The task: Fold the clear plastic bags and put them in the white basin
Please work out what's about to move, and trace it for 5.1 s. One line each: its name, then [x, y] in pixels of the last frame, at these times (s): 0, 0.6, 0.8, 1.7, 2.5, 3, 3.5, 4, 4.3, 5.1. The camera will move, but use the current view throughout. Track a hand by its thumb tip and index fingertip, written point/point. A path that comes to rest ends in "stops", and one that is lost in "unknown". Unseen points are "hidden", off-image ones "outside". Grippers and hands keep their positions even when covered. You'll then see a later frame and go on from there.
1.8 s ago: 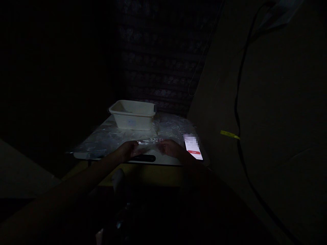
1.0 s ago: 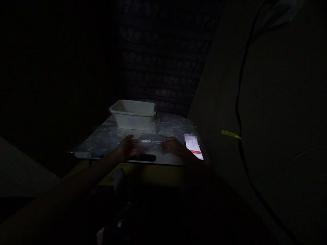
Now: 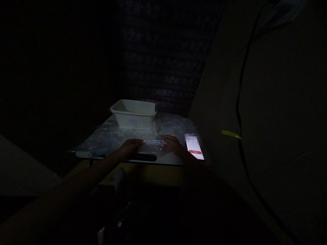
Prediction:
clear plastic bag: [153, 145] [152, 145] [149, 145] [150, 146] [147, 145] [150, 147] [154, 144] [154, 140] [154, 134] [154, 134]
left hand: [143, 145]/[143, 143] [144, 147]/[145, 139] [148, 153]/[147, 141] [150, 154]/[146, 143] [149, 154]/[146, 143] [150, 153]/[146, 144] [147, 145]/[145, 144] [148, 137]/[147, 138] [147, 134]/[145, 127] [149, 134]/[150, 128]
right hand: [164, 141]/[161, 137] [165, 138]/[160, 131] [152, 142]/[149, 136] [151, 150]/[154, 141] [149, 148]/[150, 140] [153, 149]/[154, 141] [164, 139]/[159, 133] [165, 136]/[162, 133] [161, 133]/[157, 138] [161, 132]/[163, 131]

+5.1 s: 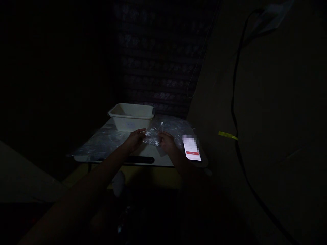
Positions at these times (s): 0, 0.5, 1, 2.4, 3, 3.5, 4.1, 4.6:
left hand: [147, 137]/[148, 130] [149, 137]/[149, 136] [150, 139]/[149, 141] [149, 134]/[147, 133] [149, 135]/[147, 132] [153, 139]/[151, 141] [152, 138]/[150, 140] [150, 136]/[148, 139]
right hand: [159, 135]/[161, 134] [157, 138]/[158, 140] [155, 140]/[159, 141] [158, 134]/[158, 130] [159, 134]/[161, 129] [160, 132]/[160, 134] [157, 135]/[158, 137] [156, 138]/[156, 140]

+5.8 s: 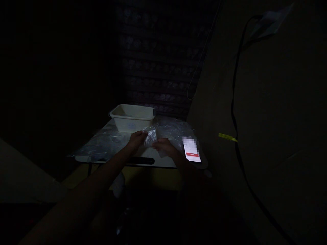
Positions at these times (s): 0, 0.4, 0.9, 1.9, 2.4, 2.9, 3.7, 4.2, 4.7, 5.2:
clear plastic bag: [150, 136] [154, 139] [155, 139] [154, 137] [154, 136] [154, 136] [152, 140] stops
right hand: [153, 144]/[154, 145] [159, 136]/[160, 138] [162, 132]/[161, 137] [161, 132]/[159, 134] [161, 131]/[159, 134] [162, 131]/[159, 134] [157, 136]/[158, 140] stops

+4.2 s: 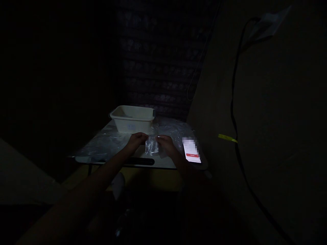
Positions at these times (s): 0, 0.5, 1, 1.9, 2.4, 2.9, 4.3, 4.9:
clear plastic bag: [152, 144] [152, 143] [153, 142] [152, 124] [142, 130] [142, 129] hidden hidden
left hand: [148, 137]/[147, 138] [148, 137]/[147, 139] [144, 135]/[144, 138] [130, 134]/[132, 133] [133, 140]/[133, 141] [133, 139]/[132, 141] [141, 137]/[143, 133] [155, 147]/[157, 141]
right hand: [156, 138]/[157, 141] [154, 141]/[155, 141] [156, 139]/[156, 141] [158, 123]/[157, 123] [144, 124]/[141, 122] [143, 121]/[141, 120] [166, 147]/[165, 148] [167, 148]/[166, 149]

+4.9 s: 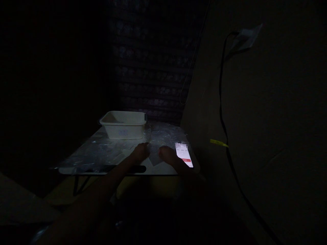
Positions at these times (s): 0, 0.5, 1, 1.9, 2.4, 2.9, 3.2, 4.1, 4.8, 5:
clear plastic bag: [156, 156] [156, 158] [156, 157] [149, 149] [145, 152] [148, 149] [146, 152] [145, 155] [141, 162] [144, 151]
left hand: [148, 153]/[151, 147] [148, 153]/[148, 150] [147, 147]/[149, 149] [142, 143]/[141, 144] [143, 141]/[143, 141] [137, 143]/[135, 144] [133, 139]/[131, 139] [141, 139]/[140, 141] [136, 143]/[133, 145] [137, 138]/[134, 138]
right hand: [160, 154]/[160, 154] [161, 154]/[160, 153] [155, 153]/[154, 148] [160, 139]/[161, 145] [149, 146]/[148, 141] [159, 136]/[160, 138] [163, 133]/[165, 140] [156, 148]/[159, 151] [158, 138]/[158, 139] [161, 132]/[161, 134]

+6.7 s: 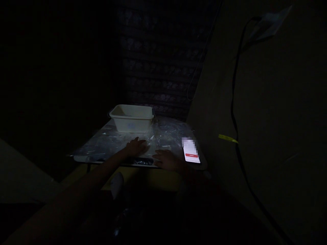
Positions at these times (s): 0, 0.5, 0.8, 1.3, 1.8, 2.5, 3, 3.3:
left hand: [146, 147]/[144, 142] [152, 150]/[151, 142] [146, 147]/[146, 140] [149, 136]/[152, 136] [145, 134]/[145, 129] [142, 143]/[144, 142] [139, 136]/[139, 137] [144, 146]/[143, 141]
right hand: [155, 164]/[153, 158] [156, 161]/[155, 157] [157, 161]/[156, 158] [156, 161]/[156, 159] [155, 160]/[157, 158] [150, 160]/[149, 153] [152, 158]/[150, 154] [148, 158]/[148, 155]

